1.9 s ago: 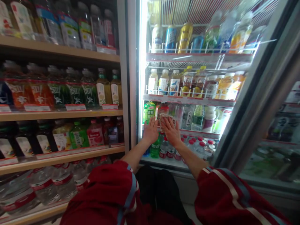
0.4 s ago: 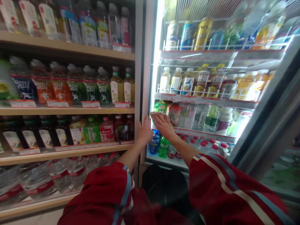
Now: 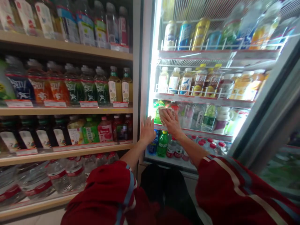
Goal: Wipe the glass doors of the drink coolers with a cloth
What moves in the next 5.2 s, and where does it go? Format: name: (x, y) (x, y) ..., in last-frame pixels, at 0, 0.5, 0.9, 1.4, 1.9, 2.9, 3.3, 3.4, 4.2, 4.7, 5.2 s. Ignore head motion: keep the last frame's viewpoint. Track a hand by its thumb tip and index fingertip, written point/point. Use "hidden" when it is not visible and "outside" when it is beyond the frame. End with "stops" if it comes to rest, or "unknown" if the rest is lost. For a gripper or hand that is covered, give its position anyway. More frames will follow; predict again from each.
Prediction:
small beige cloth: (166, 115) (175, 118) (185, 116) (194, 121) (193, 121) (202, 120) (198, 121) (200, 121) (201, 122) (216, 128) (233, 132)
left hand: (153, 131)/(153, 119) (161, 132)/(162, 120) (168, 132)/(169, 121) (173, 135)/(176, 123) (171, 138)/(172, 126) (170, 137)/(171, 126) (172, 137)/(174, 125) (172, 136)/(173, 124) (181, 137)/(185, 127) (196, 141)/(202, 132) (198, 144)/(204, 135)
right hand: (164, 123)/(159, 117) (174, 126)/(169, 119) (183, 125)/(178, 118) (192, 129)/(188, 120) (190, 128)/(186, 121) (195, 126)/(193, 119) (193, 127)/(190, 121) (194, 127)/(192, 120) (197, 131)/(193, 123) (211, 135)/(208, 127) (224, 138)/(226, 130)

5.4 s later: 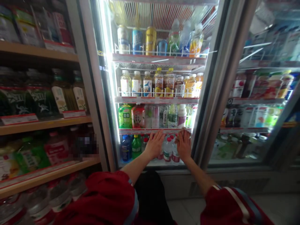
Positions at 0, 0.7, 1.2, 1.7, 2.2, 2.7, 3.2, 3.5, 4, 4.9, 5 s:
small beige cloth: (183, 134) (141, 130) (128, 135) (133, 134) (134, 133) (129, 128) (132, 130) (125, 123) (131, 127) (142, 124) (141, 127)
left hand: (159, 145)/(164, 135) (131, 147)/(134, 136) (118, 148)/(119, 137) (129, 143)/(131, 135) (130, 140)/(133, 131) (126, 135)/(132, 129) (128, 137)/(134, 132) (123, 132)/(129, 126) (124, 136)/(130, 130) (126, 140)/(130, 129) (128, 139)/(131, 128)
right hand: (179, 139)/(179, 131) (142, 140)/(137, 133) (128, 144)/(121, 138) (136, 142)/(132, 137) (143, 142)/(139, 135) (144, 141)/(140, 135) (143, 140)/(139, 134) (144, 141)/(140, 134) (135, 138)/(129, 131) (142, 132)/(136, 126) (143, 133)/(137, 128)

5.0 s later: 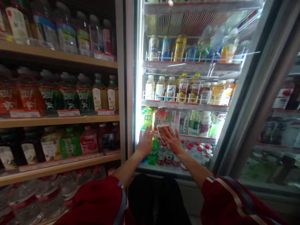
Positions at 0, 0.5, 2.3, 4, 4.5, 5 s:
small beige cloth: (163, 130) (169, 128) (169, 118) hidden hidden (144, 118)
left hand: (150, 141)/(154, 130) (157, 141)/(161, 131) (183, 186)/(190, 169) unknown
right hand: (165, 137)/(160, 131) (170, 135)/(165, 129) (168, 125)/(165, 119) unknown

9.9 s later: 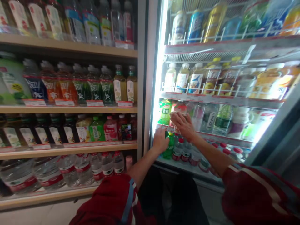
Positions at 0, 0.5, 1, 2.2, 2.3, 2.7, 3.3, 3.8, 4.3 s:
small beige cloth: (178, 118) (178, 120) (175, 124) (186, 126) (185, 129) (194, 129) (206, 135) (213, 138) (225, 139)
left hand: (166, 138)/(167, 128) (165, 141)/(165, 132) (165, 143)/(165, 133) (169, 140)/(171, 129) (170, 142)/(172, 130) (176, 145)/(179, 134) (187, 149)/(191, 139) (187, 149)/(191, 139) (182, 149)/(184, 138)
right hand: (176, 125)/(170, 118) (177, 128)/(171, 121) (178, 131)/(170, 125) (186, 134)/(180, 126) (186, 137)/(180, 129) (192, 137)/(187, 128) (203, 140)/(200, 131) (208, 142)/(206, 132) (220, 141)/(224, 131)

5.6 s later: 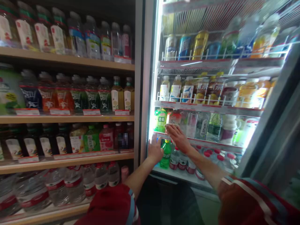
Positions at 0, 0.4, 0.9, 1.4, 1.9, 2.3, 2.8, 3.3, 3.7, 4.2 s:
small beige cloth: (171, 129) (169, 123) (183, 101) (182, 93) (161, 79) (181, 74) (197, 76) (198, 73) (193, 78) (203, 83)
left hand: (160, 149)/(161, 137) (161, 147)/(164, 135) (163, 117)/(167, 108) (188, 103)/(190, 92) (165, 83)/(162, 72) (182, 81)/(186, 72) (199, 86)/(204, 77) (197, 83)/(199, 68) (182, 90)/(183, 77) (184, 91)/(185, 78)
right hand: (172, 134)/(165, 129) (168, 128)/(164, 124) (178, 108)/(176, 98) (192, 98)/(192, 87) (198, 94)/(198, 84) (200, 93)/(203, 80) (202, 92)/(206, 78) (201, 89)/(200, 77) (186, 87)/(187, 78) (194, 91)/(195, 83)

